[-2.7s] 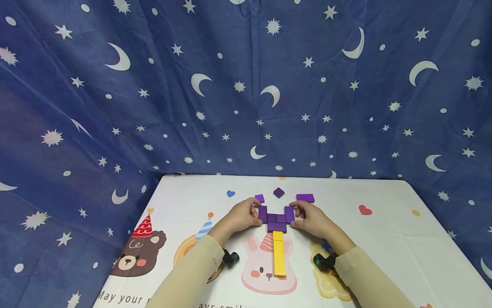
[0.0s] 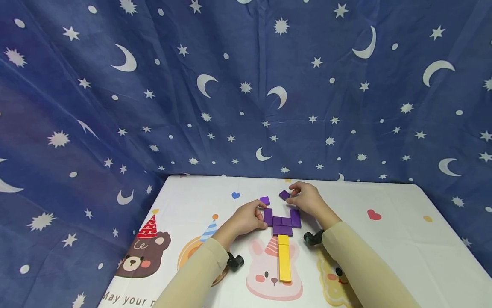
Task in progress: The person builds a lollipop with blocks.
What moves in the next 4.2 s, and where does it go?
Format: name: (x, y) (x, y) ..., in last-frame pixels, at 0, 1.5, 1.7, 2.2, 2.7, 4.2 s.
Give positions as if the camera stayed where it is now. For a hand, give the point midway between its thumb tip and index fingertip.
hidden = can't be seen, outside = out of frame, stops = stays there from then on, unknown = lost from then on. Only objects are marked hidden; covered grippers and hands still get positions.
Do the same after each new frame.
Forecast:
small dark purple cube block: (284, 195) (281, 196) (281, 196) (280, 204) (277, 209) (277, 212)
right hand: (287, 194) (283, 197) (282, 197) (282, 205) (279, 211) (280, 211)

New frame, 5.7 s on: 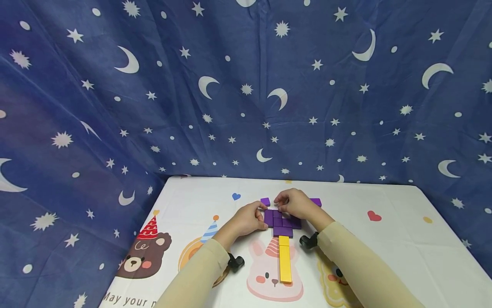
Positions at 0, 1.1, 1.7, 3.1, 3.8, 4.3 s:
left hand: (267, 218) (267, 218) (267, 218) (267, 218) (265, 214) (259, 203)
right hand: (276, 207) (291, 207) (296, 213) (297, 220) stops

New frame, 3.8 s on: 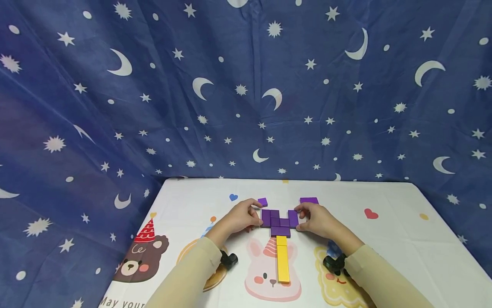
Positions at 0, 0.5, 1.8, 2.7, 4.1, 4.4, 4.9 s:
small bright purple cube block: (262, 202) (262, 202) (263, 201) (277, 203) (284, 209) stops
left hand: (262, 214) (256, 203) (260, 203) (274, 202) (281, 208) stops

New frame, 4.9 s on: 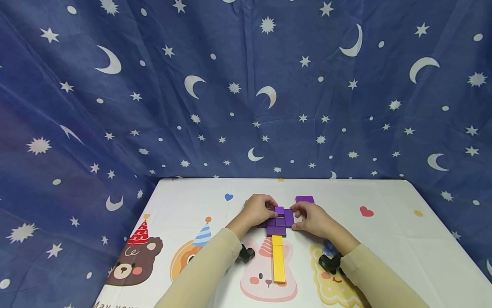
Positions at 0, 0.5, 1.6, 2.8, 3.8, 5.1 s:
left hand: (277, 210) (277, 209) (262, 201) (259, 217) stops

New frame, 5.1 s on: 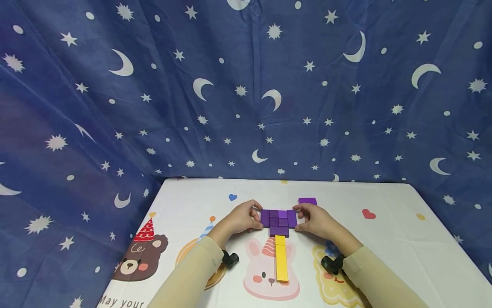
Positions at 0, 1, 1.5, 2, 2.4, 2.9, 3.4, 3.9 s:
right hand: (293, 219) (299, 209) (307, 205) (312, 201) (314, 200) (312, 201) (312, 203) (308, 202)

